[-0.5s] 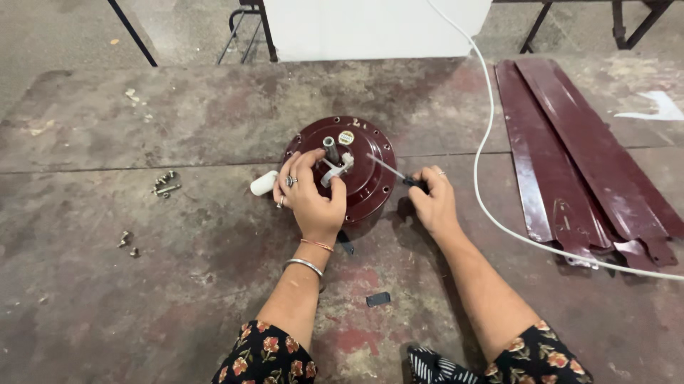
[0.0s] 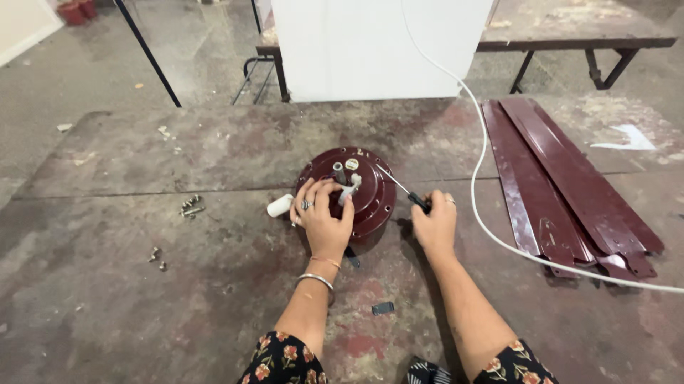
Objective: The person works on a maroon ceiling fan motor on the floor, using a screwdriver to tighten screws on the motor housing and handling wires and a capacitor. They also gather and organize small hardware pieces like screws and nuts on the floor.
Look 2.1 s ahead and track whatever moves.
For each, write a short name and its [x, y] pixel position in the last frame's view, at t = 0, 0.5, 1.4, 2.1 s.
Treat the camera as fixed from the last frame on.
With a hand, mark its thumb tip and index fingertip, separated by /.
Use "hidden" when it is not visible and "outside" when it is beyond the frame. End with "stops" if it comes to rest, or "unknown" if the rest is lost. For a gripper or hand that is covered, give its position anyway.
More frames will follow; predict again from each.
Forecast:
black-handled screwdriver: [408, 193] [410, 179] stops
left hand: [350, 197]/[338, 188] [353, 197]/[327, 183] [355, 201]/[332, 172] [352, 201]/[333, 174]
right hand: [418, 206]/[427, 202] [392, 209]/[404, 184] [344, 204]/[360, 162] [340, 203]/[353, 154]

